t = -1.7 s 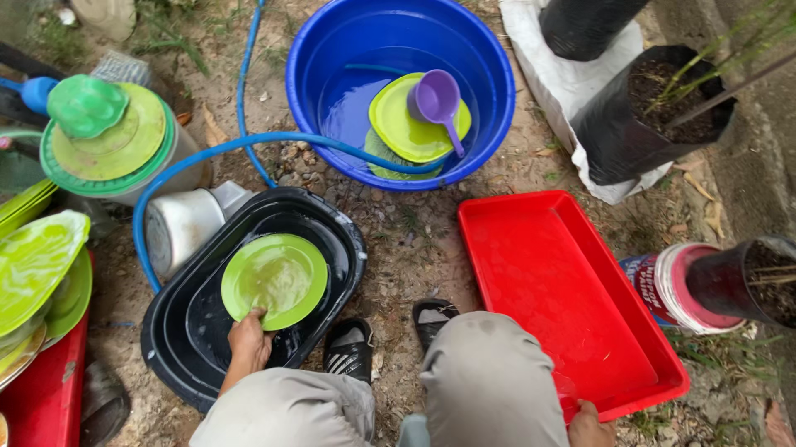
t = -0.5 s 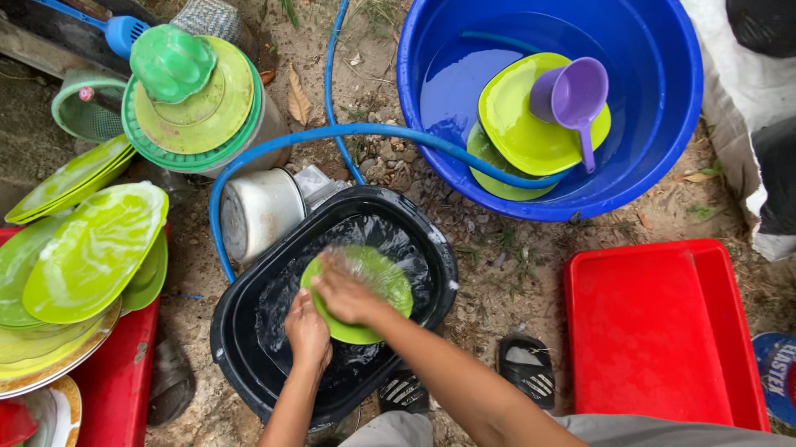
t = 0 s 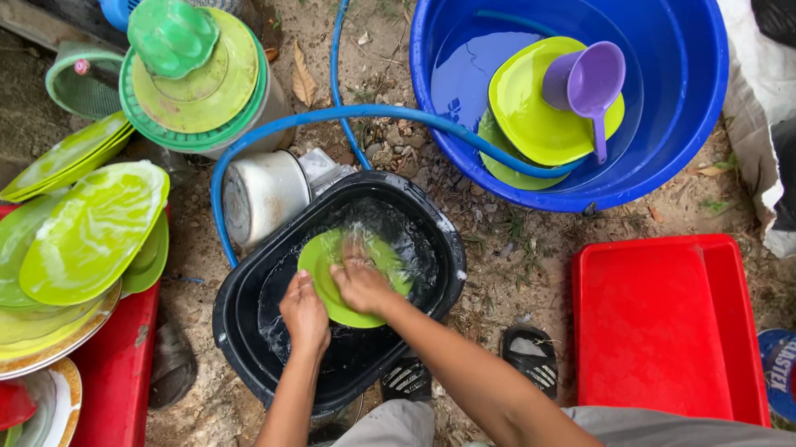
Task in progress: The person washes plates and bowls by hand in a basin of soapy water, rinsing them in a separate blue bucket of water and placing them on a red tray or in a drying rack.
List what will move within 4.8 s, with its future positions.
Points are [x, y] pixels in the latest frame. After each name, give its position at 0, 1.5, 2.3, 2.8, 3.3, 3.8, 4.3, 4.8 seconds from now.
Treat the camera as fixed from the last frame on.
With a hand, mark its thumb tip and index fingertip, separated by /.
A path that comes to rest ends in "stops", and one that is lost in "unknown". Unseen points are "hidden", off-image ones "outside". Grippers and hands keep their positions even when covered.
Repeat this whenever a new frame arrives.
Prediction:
round green plate: [353, 278] [350, 294] [349, 282] [357, 280] [330, 281] [512, 116] [594, 73] [594, 73]
square lime-green plate: [96, 232] [96, 232] [96, 232] [96, 232] [96, 232] [96, 232] [101, 239] [88, 367]
left hand: [307, 276]/[317, 268] [315, 284]/[325, 273] [315, 261]/[327, 257] [313, 272]/[326, 266] [282, 273]/[300, 273] [226, 273]/[240, 275] [120, 269]/[134, 267] [104, 435]/[95, 405]
right hand: [332, 269]/[338, 259] [333, 254]/[343, 240] [329, 245]/[336, 224] [309, 281]/[314, 255] [357, 276]/[367, 253] [535, 162]/[528, 139] [477, 179]/[490, 156] [400, 250]/[397, 258]

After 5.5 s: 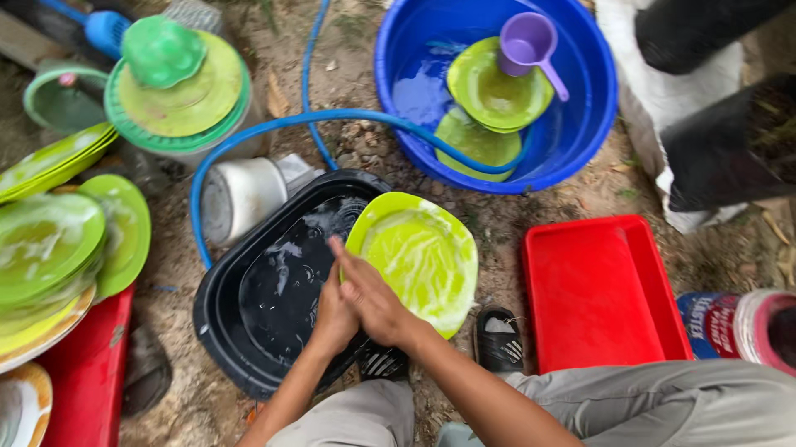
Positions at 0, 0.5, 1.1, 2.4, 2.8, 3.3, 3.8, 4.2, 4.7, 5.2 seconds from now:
square lime-green plate: [412, 264] [438, 260] [447, 244] [436, 265] [330, 288] [331, 271] [335, 274] [336, 276] [330, 276] [335, 280]
left hand: [362, 279]/[364, 264] [407, 251]/[405, 230] [424, 246]/[419, 221] [408, 258]/[404, 243] [284, 297]/[282, 282] [299, 298]/[292, 287] [274, 291]/[283, 281] [273, 285]/[285, 277] [268, 287]/[284, 276] [275, 281]/[285, 272]
right hand: [343, 291]/[338, 243] [458, 249]/[475, 234] [460, 251]/[460, 226] [433, 238]/[440, 210] [432, 243]/[428, 235] [307, 261]/[311, 232] [284, 272]/[291, 257] [284, 308]/[293, 285] [311, 287]/[326, 261] [321, 274]/[345, 251]

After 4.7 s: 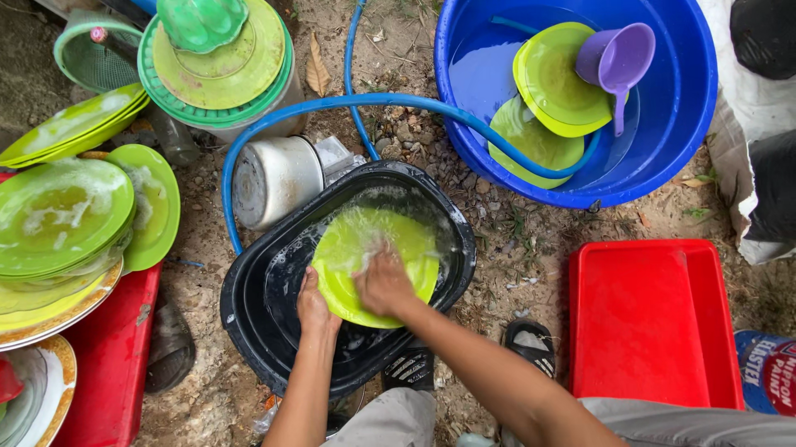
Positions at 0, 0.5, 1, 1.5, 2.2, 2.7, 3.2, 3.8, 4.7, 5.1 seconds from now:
square lime-green plate: [376, 267] [379, 270] [344, 272] [363, 258] [359, 270] [357, 266] [350, 269] [359, 276] [354, 275] [367, 267]
left hand: [311, 270]/[326, 258] [317, 263]/[326, 254] [276, 255]/[302, 241] [303, 261]/[320, 259] [313, 260]/[328, 267] [298, 245]/[317, 258] [292, 261]/[314, 259] [297, 268]/[320, 263] [295, 262]/[320, 262] [310, 242]/[308, 262]
right hand: [355, 275]/[370, 247] [366, 263]/[390, 238] [340, 335]/[328, 309] [418, 233]/[418, 213] [347, 220]/[374, 204] [326, 291]/[325, 254] [363, 260]/[390, 241] [317, 242]/[318, 219] [358, 235]/[378, 218] [397, 237]/[415, 240]

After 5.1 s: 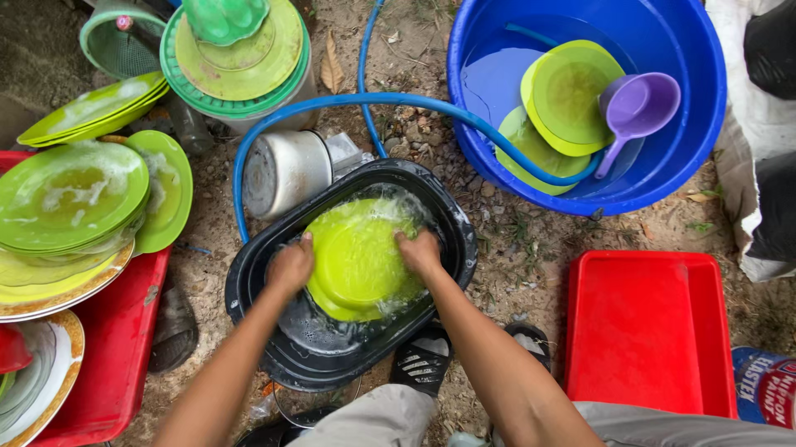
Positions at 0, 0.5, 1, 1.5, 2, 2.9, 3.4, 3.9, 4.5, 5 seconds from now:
square lime-green plate: [364, 258] [372, 253] [341, 283] [362, 262] [375, 248] [368, 258] [361, 255] [399, 226] [375, 250] [366, 254]
left hand: [308, 231]/[306, 251] [353, 186]/[346, 222] [327, 227]/[336, 238] [330, 214]/[340, 218] [341, 194]/[352, 213] [342, 204]/[351, 213] [325, 204]/[327, 218] [328, 221]/[338, 237] [319, 246]/[335, 261] [319, 226]/[339, 240]
right hand: [395, 229]/[414, 234] [405, 243]/[406, 233] [335, 253]/[340, 231] [327, 242]/[343, 209] [340, 234]/[345, 215] [356, 221]/[372, 197] [348, 303]/[372, 275] [440, 247]/[434, 234] [336, 255]/[352, 229] [372, 215]/[387, 206]

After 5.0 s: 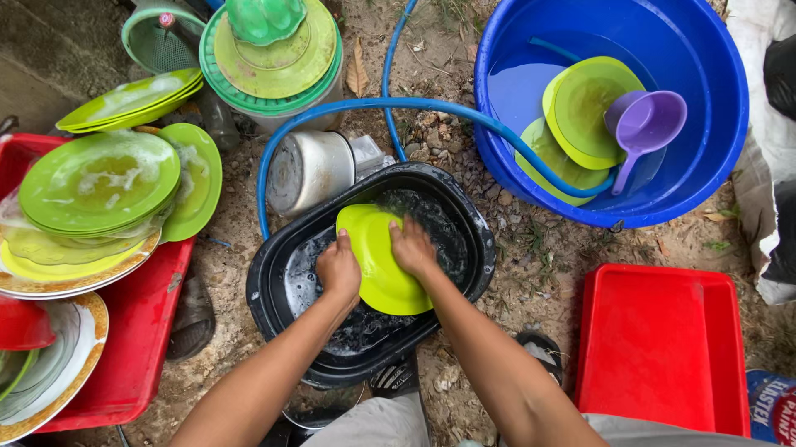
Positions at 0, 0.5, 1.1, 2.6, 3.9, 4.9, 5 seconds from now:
square lime-green plate: [384, 260] [396, 262] [390, 260] [438, 209] [595, 145] [582, 142] [582, 142]
round green plate: [99, 181] [99, 181] [99, 181] [99, 181] [99, 181] [106, 193] [123, 200]
left hand: [342, 230]/[360, 245] [350, 232]/[357, 236] [341, 220]/[356, 228] [389, 224]/[391, 212] [365, 258]/[339, 225] [163, 221]/[160, 217] [161, 221]/[160, 216]
right hand: [393, 222]/[406, 214] [370, 251]/[371, 221] [365, 235]/[372, 210] [515, 171]/[500, 186] [543, 200]/[560, 152] [408, 289]/[410, 283] [408, 288]/[410, 284]

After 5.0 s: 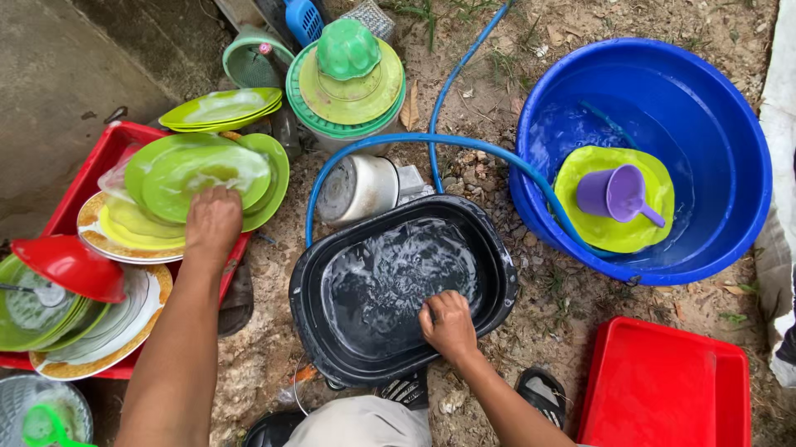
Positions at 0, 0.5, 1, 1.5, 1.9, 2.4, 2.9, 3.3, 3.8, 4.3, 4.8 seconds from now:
round green plate: [206, 183] [272, 206] [288, 244] [209, 277] [249, 319] [310, 278] [406, 276] [413, 290] [406, 271] [409, 284] [404, 284]
left hand: [228, 207]/[228, 202] [247, 239]/[245, 225] [271, 259]/[270, 250] [190, 298]/[191, 286] [236, 324]/[235, 321] [306, 319]/[322, 294] [377, 295]/[348, 262] [376, 287]/[380, 277] [368, 269]/[383, 268] [363, 271]/[383, 286] [357, 263]/[375, 275]
right hand: [425, 307]/[428, 304] [427, 307]/[430, 305] [425, 301]/[429, 297] [448, 264]/[441, 271] [280, 330]/[265, 326] [434, 264]/[426, 276] [429, 323]/[405, 288] [375, 284]/[383, 256] [373, 286]/[380, 265] [373, 278]/[382, 260] [370, 289]/[380, 268]

